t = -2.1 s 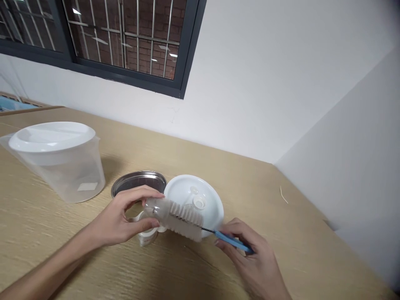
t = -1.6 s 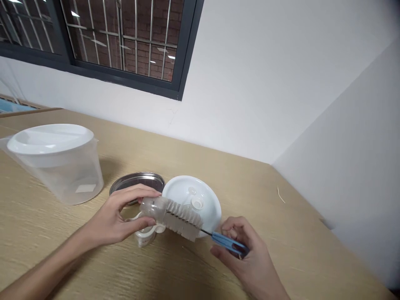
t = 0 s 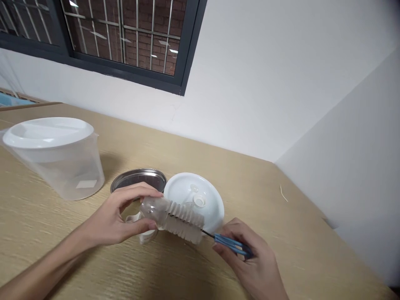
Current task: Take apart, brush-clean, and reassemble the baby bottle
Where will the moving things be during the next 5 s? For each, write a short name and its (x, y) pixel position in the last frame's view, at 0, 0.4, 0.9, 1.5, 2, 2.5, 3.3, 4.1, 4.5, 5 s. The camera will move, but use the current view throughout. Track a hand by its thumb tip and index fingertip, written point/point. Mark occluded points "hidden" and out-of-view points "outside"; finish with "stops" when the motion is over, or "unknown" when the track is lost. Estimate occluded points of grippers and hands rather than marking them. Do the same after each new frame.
bottle brush with blue handle: (199, 228) (200, 231) (200, 238) (199, 229) (197, 207) (197, 212) (199, 213) (194, 206) (196, 211) (195, 207)
clear plastic bottle cap: (154, 209) (156, 212) (156, 219) (157, 211) (151, 194) (154, 198) (154, 200) (150, 197) stops
left hand: (153, 221)/(161, 198) (156, 221)/(164, 200) (156, 229)/(165, 206) (157, 222)/(163, 198) (155, 202)/(153, 178) (154, 211)/(157, 186) (155, 211)/(158, 187) (151, 205)/(153, 185) (151, 209)/(155, 186) (153, 209)/(156, 185)
right hand: (215, 239)/(221, 243) (218, 240)/(220, 236) (215, 238)/(218, 253) (214, 237)/(214, 242) (239, 226)/(240, 212) (242, 220)/(237, 215) (240, 218)/(239, 237) (234, 223)/(233, 212) (234, 220)/(230, 223) (237, 221)/(233, 220)

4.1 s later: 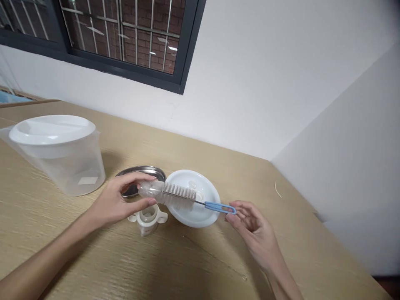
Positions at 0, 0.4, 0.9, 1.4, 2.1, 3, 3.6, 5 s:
right hand: (230, 215)/(230, 205) (230, 212)/(226, 216) (233, 213)/(229, 213) (231, 212)/(231, 201) (228, 216)/(227, 207) (229, 211)/(225, 224) (227, 213)/(223, 220) (231, 213)/(230, 206)

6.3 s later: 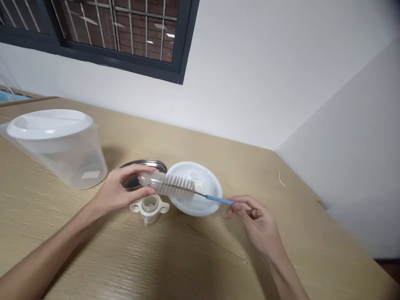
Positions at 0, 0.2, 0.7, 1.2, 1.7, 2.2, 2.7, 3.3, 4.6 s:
bottle brush with blue handle: (193, 192) (195, 195) (195, 195) (196, 196) (224, 178) (240, 178) (231, 174) (243, 164) (209, 175)
clear plastic bottle cap: (152, 180) (154, 184) (153, 180) (155, 182) (139, 159) (141, 162) (142, 164) (147, 167) (146, 184)
left hand: (153, 190)/(155, 172) (154, 193)/(157, 174) (153, 190)/(155, 170) (154, 192)/(158, 170) (145, 166)/(140, 148) unknown
right hand: (233, 201)/(230, 205) (235, 199)/(234, 216) (235, 199)/(233, 221) (220, 206)/(215, 212) (250, 194)/(249, 211) (259, 199)/(264, 216) (253, 189)/(246, 203) (249, 188)/(245, 185) (224, 204)/(220, 187)

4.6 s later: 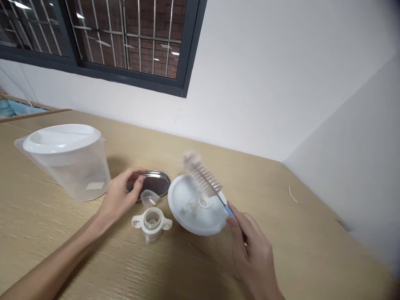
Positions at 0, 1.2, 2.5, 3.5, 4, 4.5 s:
bottle brush with blue handle: (214, 191) (242, 186) (239, 187) (261, 185) (265, 185) (267, 185)
clear plastic bottle cap: (149, 198) (133, 214) (133, 183) hidden hidden hidden
clear silicone nipple: (192, 208) (192, 208) (192, 208) (192, 208) (197, 202) (202, 194)
left hand: (145, 179)/(147, 173) (138, 206)/(138, 208) (139, 186)/(134, 179) (196, 202)/(197, 196) (197, 204)/(195, 202) (204, 196)/(197, 191)
right hand: (231, 224)/(226, 204) (255, 215)/(249, 217) (253, 214)/(246, 212) (276, 210)/(262, 201) (280, 211)/(266, 199) (281, 207)/(265, 199)

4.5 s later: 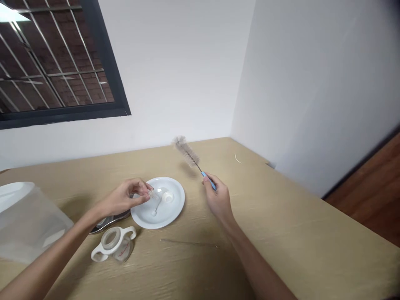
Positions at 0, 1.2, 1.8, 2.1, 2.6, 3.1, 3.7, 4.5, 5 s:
bottle brush with blue handle: (196, 164) (159, 198) (180, 176) (188, 168) (179, 177) (157, 202) (166, 192) (156, 202) (158, 198)
clear silicone nipple: (152, 195) (119, 208) (118, 206) (117, 204) (116, 201) (119, 207) (119, 202) (115, 208) (115, 205)
left hand: (149, 196)/(146, 194) (116, 209)/(115, 205) (116, 211)/(115, 201) (115, 210)/(114, 199) (106, 204)/(112, 199) (116, 211)/(113, 202) (114, 208)/(113, 201) (108, 206)/(107, 207) (108, 207)/(106, 208)
right hand: (205, 177)/(201, 174) (176, 206)/(171, 200) (189, 188)/(189, 191) (191, 183)/(193, 184) (185, 192)/(184, 188) (177, 209)/(165, 196) (181, 203)/(172, 190) (177, 210)/(163, 198) (178, 208)/(165, 195)

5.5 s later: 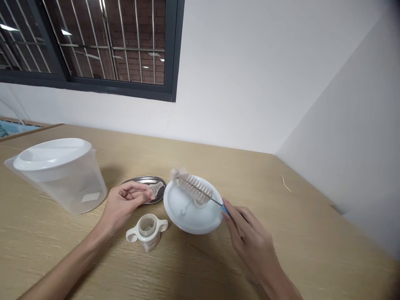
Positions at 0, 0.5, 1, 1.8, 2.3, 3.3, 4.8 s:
bottle brush with blue handle: (209, 197) (213, 196) (211, 197) (210, 201) (213, 198) (199, 206) (200, 207)
left hand: (153, 191)/(148, 189) (154, 194)/(150, 188) (151, 190)/(153, 179) (154, 195)/(153, 186) (154, 194)/(154, 182) (150, 189)/(152, 186) (153, 194)/(149, 196)
right hand: (227, 218)/(221, 200) (229, 215)/(224, 199) (227, 217)/(222, 201) (228, 221)/(221, 203) (231, 218)/(225, 201) (220, 225)/(212, 208) (220, 225)/(213, 208)

